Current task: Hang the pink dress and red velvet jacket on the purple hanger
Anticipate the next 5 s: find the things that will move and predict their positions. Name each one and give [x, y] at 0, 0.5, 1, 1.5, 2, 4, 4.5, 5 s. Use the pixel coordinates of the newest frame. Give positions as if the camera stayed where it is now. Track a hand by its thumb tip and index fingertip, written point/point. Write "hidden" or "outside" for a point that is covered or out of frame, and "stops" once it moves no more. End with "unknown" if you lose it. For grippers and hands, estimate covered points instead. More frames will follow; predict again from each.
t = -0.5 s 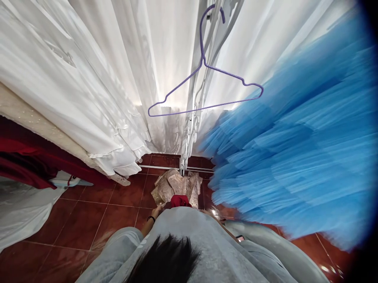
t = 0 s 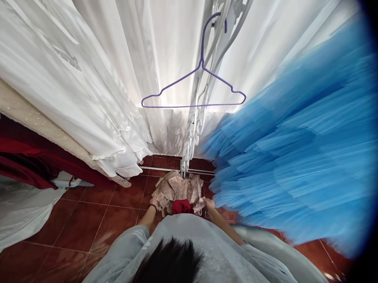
red velvet jacket: [182, 207] [182, 207] [182, 207] [182, 207] [182, 207] [182, 207] [185, 194] [186, 185]
pink brocade dress: hidden [178, 168] [172, 154] [186, 153] [202, 149] [202, 139] [194, 142] [194, 142]

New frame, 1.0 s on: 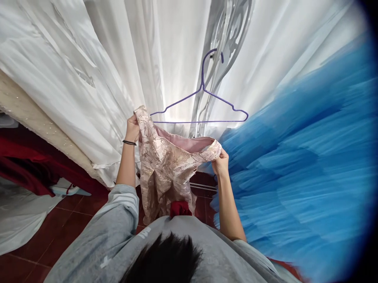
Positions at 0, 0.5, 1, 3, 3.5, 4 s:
pink brocade dress: [170, 169] [184, 169] [200, 165] [200, 156] [192, 158] [192, 158]
left hand: [150, 121]/[145, 118] [171, 128]/[164, 127] [157, 119]/[153, 122] [171, 186]/[170, 188] unknown
right hand: [208, 152]/[212, 144] [220, 155]/[223, 149] [260, 121]/[256, 118] [228, 170]/[222, 164] unknown

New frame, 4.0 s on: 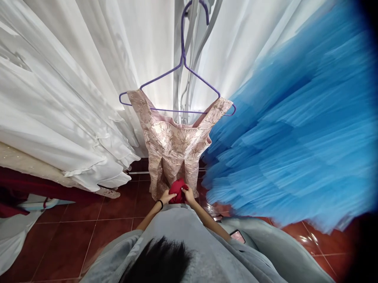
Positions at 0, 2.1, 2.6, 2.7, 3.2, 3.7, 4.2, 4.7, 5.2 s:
red velvet jacket: [178, 191] [194, 177] [175, 179] [164, 171] [161, 181] [113, 181] [100, 122] [113, 104] [129, 119]
pink brocade dress: [175, 151] [175, 151] [175, 151] [175, 151] [175, 151] [175, 151] [172, 154] [165, 154] [163, 157]
left hand: [180, 189]/[180, 191] [157, 161]/[155, 166] [138, 168]/[137, 171] [131, 163]/[134, 167] [126, 165]/[125, 164] [89, 137]/[93, 145] [83, 55]/[73, 59] [118, 67]/[107, 70] [156, 61]/[149, 83]
right hand: [178, 185]/[183, 187] [232, 165]/[242, 151] [220, 158]/[216, 143] [211, 163]/[205, 152] [199, 164]/[189, 163] [190, 128]/[190, 112] [211, 108]/[205, 117] [207, 111]/[204, 121] [205, 113]/[204, 123]

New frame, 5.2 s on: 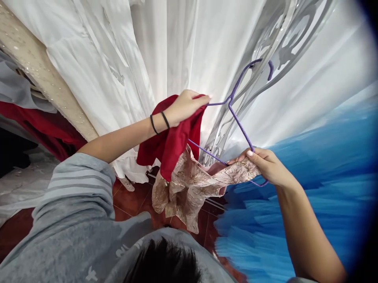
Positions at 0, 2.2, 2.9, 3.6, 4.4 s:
red velvet jacket: [171, 135] [193, 144] [212, 151] [211, 151] [215, 157]
pink brocade dress: [188, 182] [185, 209] stops
purple hanger: [228, 108] hidden [237, 105] stops
left hand: [211, 96]/[198, 110] [189, 121]/[176, 124] [184, 127]/[170, 128] [191, 141]/[201, 126] [227, 134]/[224, 133]

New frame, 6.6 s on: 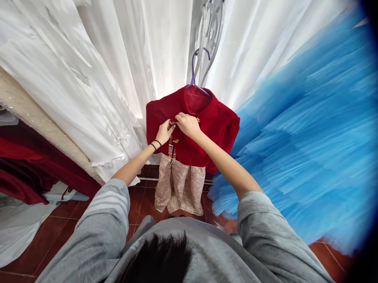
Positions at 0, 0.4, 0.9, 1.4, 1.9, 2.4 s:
red velvet jacket: [190, 132] [193, 127] [189, 122] [194, 120] [193, 120] [190, 119]
left hand: [174, 126]/[174, 124] [171, 130]/[166, 118] [142, 103]/[144, 110] [164, 113]/[163, 102] [187, 110]/[184, 113] [175, 133]/[174, 136]
right hand: [178, 120]/[177, 121] [195, 136]/[192, 123] [182, 141]/[183, 144] [186, 138]/[185, 139] [189, 141]/[182, 141] [194, 156]/[195, 153]

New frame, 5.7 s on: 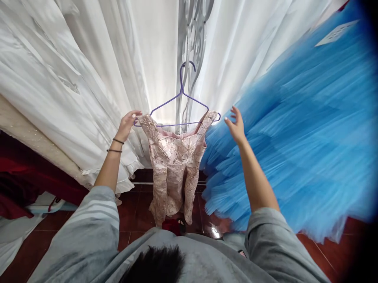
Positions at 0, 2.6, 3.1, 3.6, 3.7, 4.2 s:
pink brocade dress: [176, 165] [173, 192] [169, 175] [162, 158] [161, 157] [173, 155]
right hand: [223, 116]/[228, 109] [195, 166]/[195, 173] [190, 160]/[190, 155] [190, 144]/[192, 141] [190, 143]/[192, 140] [212, 143]/[212, 141]

